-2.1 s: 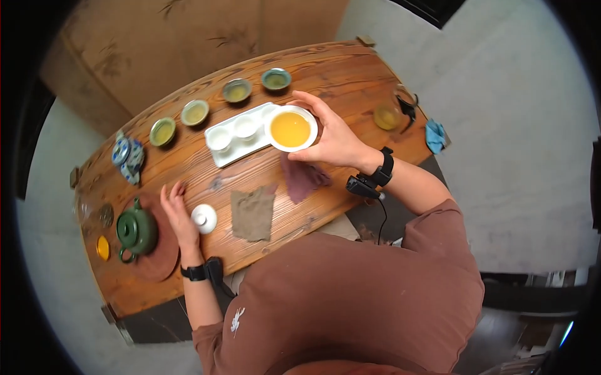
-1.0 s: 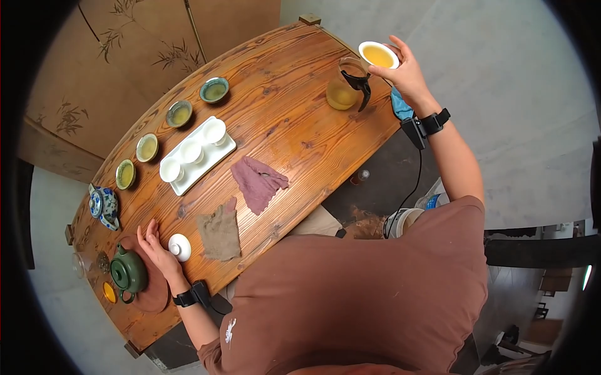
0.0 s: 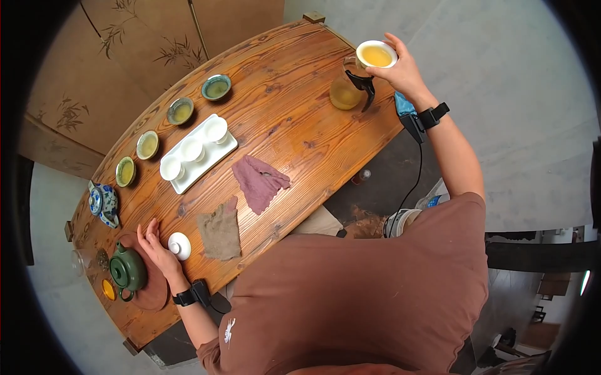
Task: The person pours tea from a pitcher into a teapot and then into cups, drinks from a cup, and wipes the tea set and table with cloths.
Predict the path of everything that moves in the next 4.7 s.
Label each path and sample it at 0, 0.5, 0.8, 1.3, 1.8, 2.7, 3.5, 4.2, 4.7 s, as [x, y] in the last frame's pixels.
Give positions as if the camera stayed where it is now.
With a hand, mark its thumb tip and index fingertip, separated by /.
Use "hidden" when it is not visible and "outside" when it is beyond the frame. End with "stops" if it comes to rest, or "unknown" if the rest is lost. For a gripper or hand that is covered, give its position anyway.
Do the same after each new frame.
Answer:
white gaiwan bowl: [377, 55] [374, 55] [372, 54] [372, 53] [369, 51] [356, 52] [362, 43] [149, 217] [147, 216]
right hand: [367, 68]/[386, 36] [367, 67]/[382, 34] [366, 68]/[378, 34] [368, 68]/[377, 31] [369, 64]/[372, 30] [374, 56]/[355, 39] [353, 55]/[369, 27] [157, 236]/[136, 198] [153, 233]/[136, 198]

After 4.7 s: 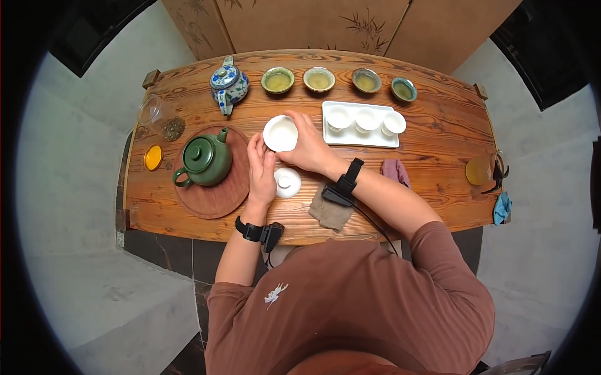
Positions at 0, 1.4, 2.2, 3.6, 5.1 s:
light green teacup: [278, 81] [274, 81] [280, 75] [517, 160] hidden
right hand: [278, 154]/[288, 111] [275, 97]/[268, 59] [281, 93]/[273, 51] [514, 173]/[527, 146] [526, 159]/[526, 140]

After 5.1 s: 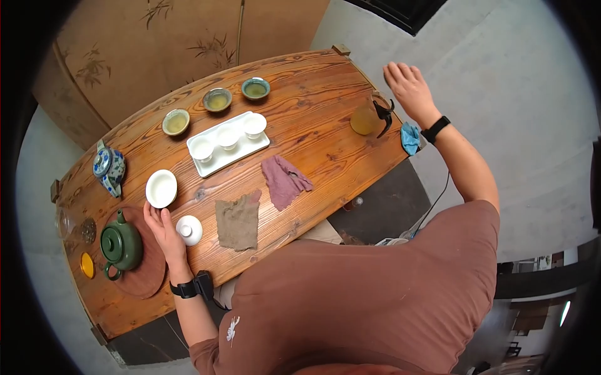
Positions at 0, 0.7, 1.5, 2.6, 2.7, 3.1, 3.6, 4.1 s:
light green teacup: hidden [254, 45] [139, 147] stops
pale gray teacup: [176, 123] [176, 123] hidden [172, 120] [173, 115] [233, 82] [383, 84] [396, 91]
right hand: [400, 83]/[390, 66] [250, 60]/[255, 24] [142, 164]/[130, 130] [176, 136]/[158, 104] [176, 133]/[157, 99] [236, 101]/[217, 56] [384, 99]/[381, 61] [399, 106]/[397, 73]

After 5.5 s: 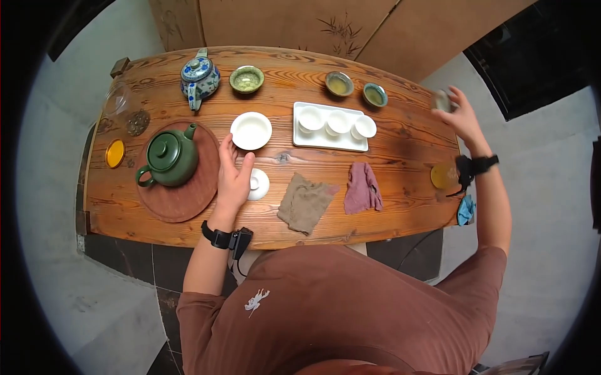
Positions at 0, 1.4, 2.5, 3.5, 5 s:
pale gray teacup: [442, 101] [290, 80] stops
dark gray teacup: [339, 84] [338, 83] [461, 134] [482, 168] [333, 83]
right hand: [434, 111]/[448, 87] [341, 96]/[342, 61] [458, 150]/[465, 110] [485, 183]/[490, 154] [332, 100]/[336, 67]

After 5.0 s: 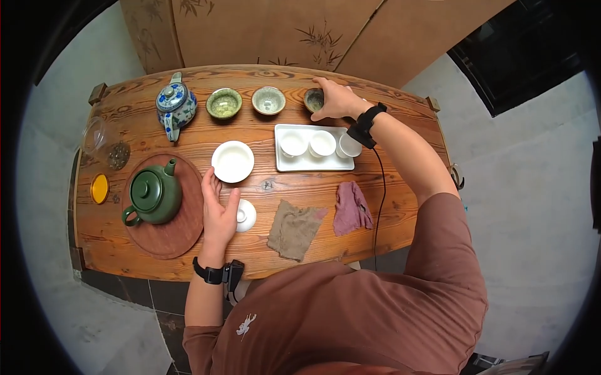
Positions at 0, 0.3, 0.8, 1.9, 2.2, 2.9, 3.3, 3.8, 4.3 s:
teal teacup: [360, 109] [360, 109] [357, 107] [473, 177] [474, 174] [477, 154] [386, 111] [360, 101] [360, 103]
right hand: [315, 120]/[317, 82] [314, 122]/[317, 83] [355, 123]/[363, 88] [468, 192]/[483, 163] [477, 186]/[483, 160] [466, 161]/[493, 144] [379, 123]/[397, 97] [353, 111]/[370, 88] [364, 111]/[385, 95]

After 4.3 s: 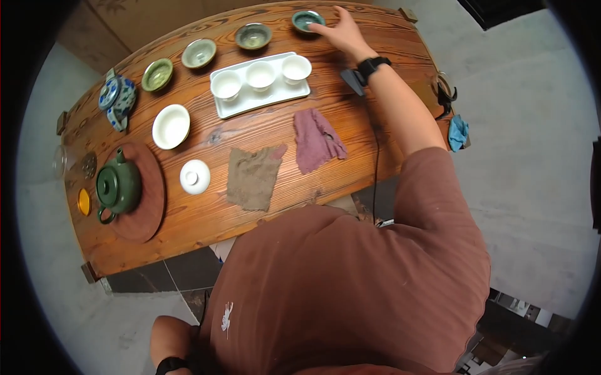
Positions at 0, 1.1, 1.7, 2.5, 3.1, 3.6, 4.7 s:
brown cloth: [254, 177] [254, 177] [254, 177] [254, 157] [245, 146] stops
purple cloth: [318, 140] [318, 140] [318, 140] [318, 140] [306, 139] [310, 129] [335, 95]
green teapot lid: [107, 187] [107, 187] [107, 187] [107, 187] [107, 187] [107, 187] [93, 187]
left hand: outside [245, 324]/[236, 324] [197, 183]/[184, 173] [196, 181]/[185, 169] [196, 183]/[183, 172] [195, 185]/[181, 172] [82, 191]/[79, 194]
right hand: [310, 28]/[336, 8] [348, 66]/[350, 59] [287, 170]/[272, 157] [260, 147]/[250, 153] [297, 143]/[299, 122] [311, 139]/[306, 124] [353, 80]/[325, 75]

